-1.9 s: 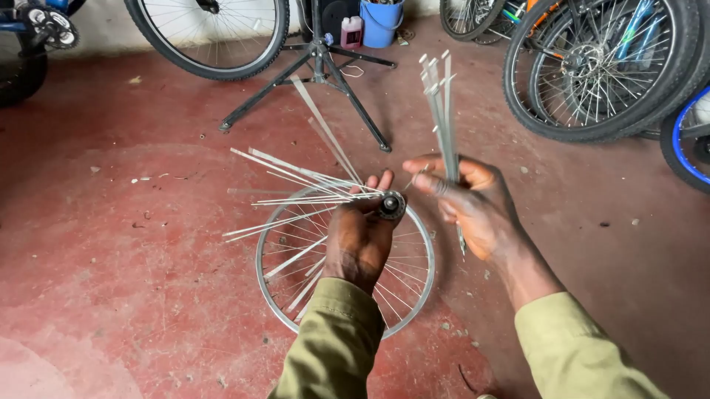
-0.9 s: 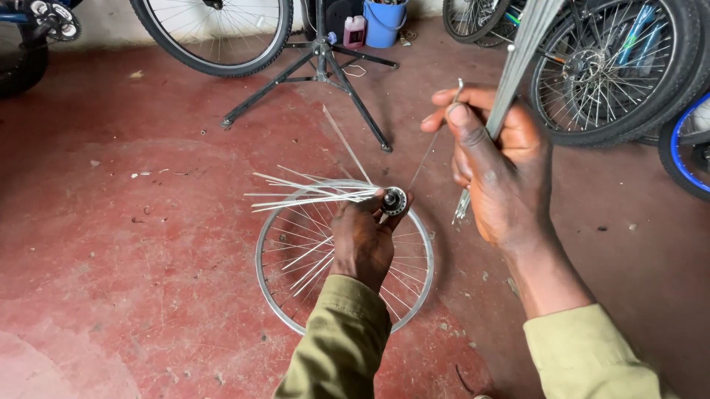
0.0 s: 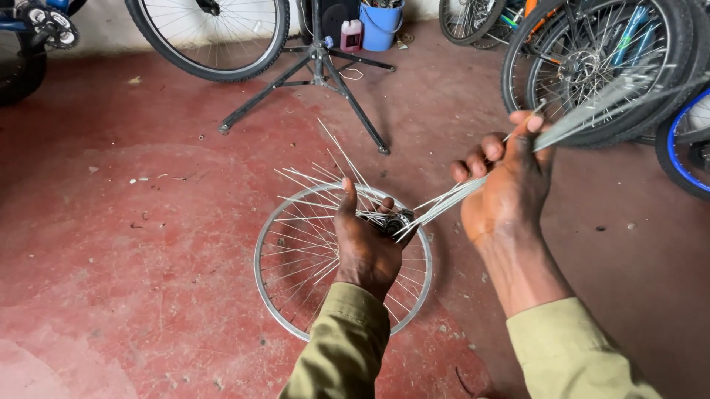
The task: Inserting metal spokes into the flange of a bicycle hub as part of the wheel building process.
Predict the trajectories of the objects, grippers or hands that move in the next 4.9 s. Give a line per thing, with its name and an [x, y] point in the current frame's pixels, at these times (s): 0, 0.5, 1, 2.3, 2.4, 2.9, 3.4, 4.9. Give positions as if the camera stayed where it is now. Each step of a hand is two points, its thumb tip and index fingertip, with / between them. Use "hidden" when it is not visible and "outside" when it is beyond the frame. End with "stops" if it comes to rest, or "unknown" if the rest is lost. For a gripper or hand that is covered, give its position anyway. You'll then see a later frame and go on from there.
silver bicycle hub with spokes: [396, 224] [404, 221] hidden [414, 192] [409, 194] [421, 214] [422, 217] [410, 215]
thick bundle of metal spokes: [527, 150] [474, 165] [415, 139] [386, 231] [380, 228] [391, 240] [392, 235] [391, 242]
left hand: [346, 181]/[370, 189] [361, 178]/[395, 199] [335, 191]/[374, 207] [374, 180]/[390, 171] [371, 183]/[384, 171] [387, 187]/[407, 179] [389, 185]/[408, 182] [373, 194]/[393, 188]
right hand: [539, 115]/[515, 122] [517, 129]/[461, 155] [409, 147]/[381, 170] [401, 236]/[402, 242] [418, 227]/[422, 241] [436, 188]/[437, 203] [439, 186]/[448, 197] [450, 171]/[432, 172]

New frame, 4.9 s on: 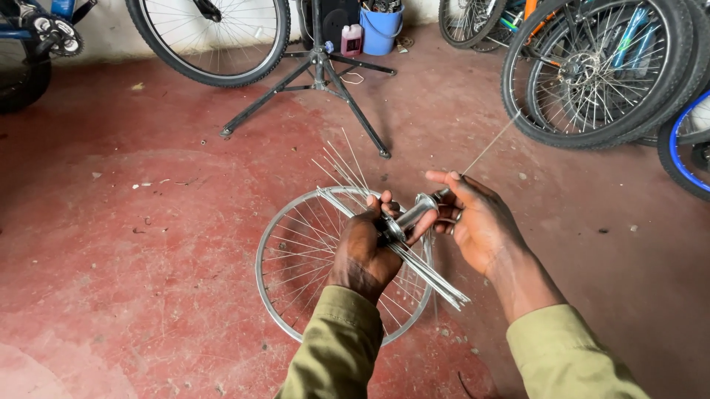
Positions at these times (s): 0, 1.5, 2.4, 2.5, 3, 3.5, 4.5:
silver bicycle hub with spokes: [410, 217] [422, 229] [420, 243] [423, 248] [427, 247] [406, 228] [380, 202]
thick bundle of metal spokes: [392, 244] [386, 233] [384, 237] [387, 239] [389, 239] [372, 234] [359, 221]
small bunch of metal spokes: hidden hidden hidden hidden hidden [443, 164] [438, 261]
left hand: [373, 196]/[394, 190] [378, 180]/[400, 192] [388, 185]/[409, 203] [391, 188]/[412, 205] [390, 189]/[412, 206] [355, 187]/[382, 199] [324, 187]/[353, 192]
right hand: [450, 173]/[433, 174] [434, 193]/[437, 187] [408, 191]/[421, 229] [413, 210]/[424, 236] [409, 217]/[416, 234] [420, 181]/[425, 178] [398, 219]/[401, 232]

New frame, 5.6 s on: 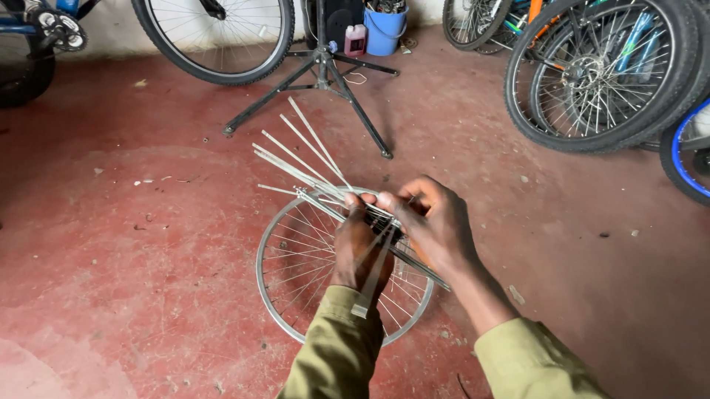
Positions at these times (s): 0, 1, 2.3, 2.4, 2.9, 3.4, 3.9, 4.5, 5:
silver bicycle hub with spokes: [383, 224] [393, 230] [400, 222] [397, 222] [390, 205] [397, 208] [392, 202] [385, 201] [415, 239]
small bunch of metal spokes: [383, 249] hidden [436, 196] [439, 195] [531, 214] [437, 298] [446, 243] [447, 270] [461, 267]
left hand: [346, 200]/[372, 202] [349, 189]/[371, 196] [354, 188]/[382, 183] [352, 188]/[380, 181] [352, 193]/[357, 191] [364, 196]/[373, 190] [350, 198]/[361, 192] [337, 193]/[351, 192] [386, 188]/[400, 205]
right hand: [383, 198]/[396, 205] [402, 213]/[400, 205] [450, 179]/[435, 187] [470, 177]/[456, 180] [555, 210]/[549, 206] [412, 209]/[408, 232] [423, 197]/[430, 212] [428, 220]/[434, 228] [420, 199]/[422, 224]

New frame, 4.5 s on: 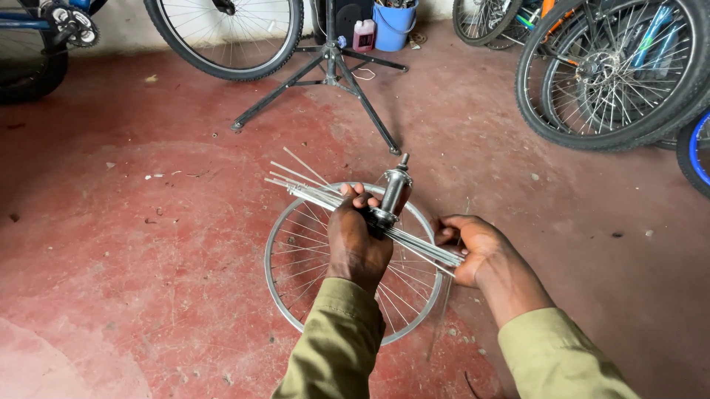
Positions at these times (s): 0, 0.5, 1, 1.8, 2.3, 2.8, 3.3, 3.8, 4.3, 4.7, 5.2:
silver bicycle hub with spokes: [393, 195] [423, 233] [424, 236] [418, 219] [416, 215] [398, 221] [390, 216] [381, 211] [390, 195] [414, 220] [400, 206]
small bunch of metal spokes: [455, 266] [469, 262] [469, 245] [458, 236] [457, 190] [441, 196] [450, 204] [530, 186] [491, 238] [457, 239] [471, 234]
left hand: [344, 186]/[359, 186] [394, 181]/[408, 199] [401, 177]/[422, 199] [371, 173]/[402, 194] [363, 172]/[392, 190] [364, 175]/[384, 193] [357, 186]/[376, 196] [346, 199]/[355, 190] [351, 195]/[359, 186] [375, 191]/[390, 198] [349, 190]/[366, 200]
right hand: [436, 215]/[442, 223] [429, 194]/[430, 219] [439, 211]/[456, 210] [429, 190]/[428, 203] [442, 206]/[416, 186] [413, 221]/[407, 209] [407, 206]/[403, 200] [558, 139]/[547, 124] [504, 202]/[488, 207] [434, 205]/[424, 220] [442, 198]/[441, 209]

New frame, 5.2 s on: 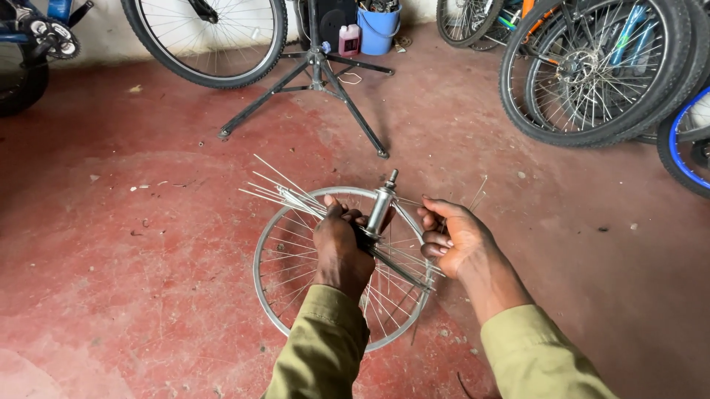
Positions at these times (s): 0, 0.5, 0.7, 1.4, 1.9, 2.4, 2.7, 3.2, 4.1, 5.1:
silver bicycle hub with spokes: [380, 209] [378, 208] [381, 211] [394, 220] [383, 213] [369, 209] [369, 213] [363, 222] [347, 235] [361, 243]
thick bundle of metal spokes: [355, 238] [351, 235] [352, 235] [364, 242] [358, 239] [353, 238] [352, 241] [350, 241] [329, 246] [342, 254]
small bunch of metal spokes: [453, 235] [464, 231] [468, 240] [449, 226] [443, 220] [413, 218] [408, 223] [397, 226] [394, 210] [416, 195]
left hand: [329, 195]/[346, 205] [319, 195]/[337, 207] [324, 193]/[343, 207] [347, 197]/[360, 207] [336, 195]/[349, 205] [328, 208]/[335, 206] [330, 209]/[337, 208] [334, 214]/[340, 210] [312, 219]/[316, 220] [332, 221]/[341, 220]
right hand: [423, 200]/[422, 211] [437, 207]/[437, 217] [447, 208]/[445, 217] [418, 196]/[415, 200] [403, 203]/[408, 190] [392, 219]/[373, 216] [393, 229]/[379, 226] [376, 237]/[368, 232] [372, 204]/[357, 205] [399, 187]/[382, 199]

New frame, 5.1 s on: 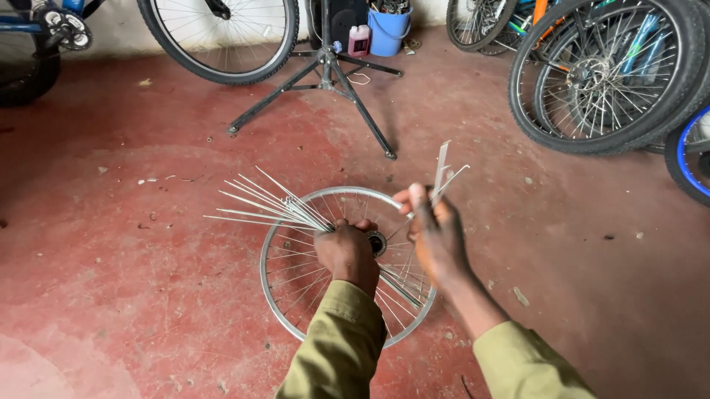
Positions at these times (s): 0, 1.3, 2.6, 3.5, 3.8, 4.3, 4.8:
silver bicycle hub with spokes: [374, 243] [382, 245] [384, 240] [438, 272] [440, 274] [400, 244] [382, 235]
thick bundle of metal spokes: [355, 253] [366, 262] [362, 252] [413, 269] [415, 272] [388, 254] [365, 245]
small bunch of metal spokes: [434, 196] [410, 211] [468, 180] [451, 210] [442, 216] [431, 182] [374, 205]
left hand: [345, 220]/[354, 219] [349, 230]/[357, 231] [350, 218]/[364, 216] [425, 209]/[445, 232] [431, 220]/[443, 237] [376, 213]/[390, 215] [360, 202]/[365, 203]
right hand: [418, 188]/[399, 199] [391, 212]/[395, 225] [455, 166]/[441, 170] [449, 183]/[436, 182] [436, 192]/[426, 198] [426, 171]/[415, 191] [393, 215]/[386, 217]

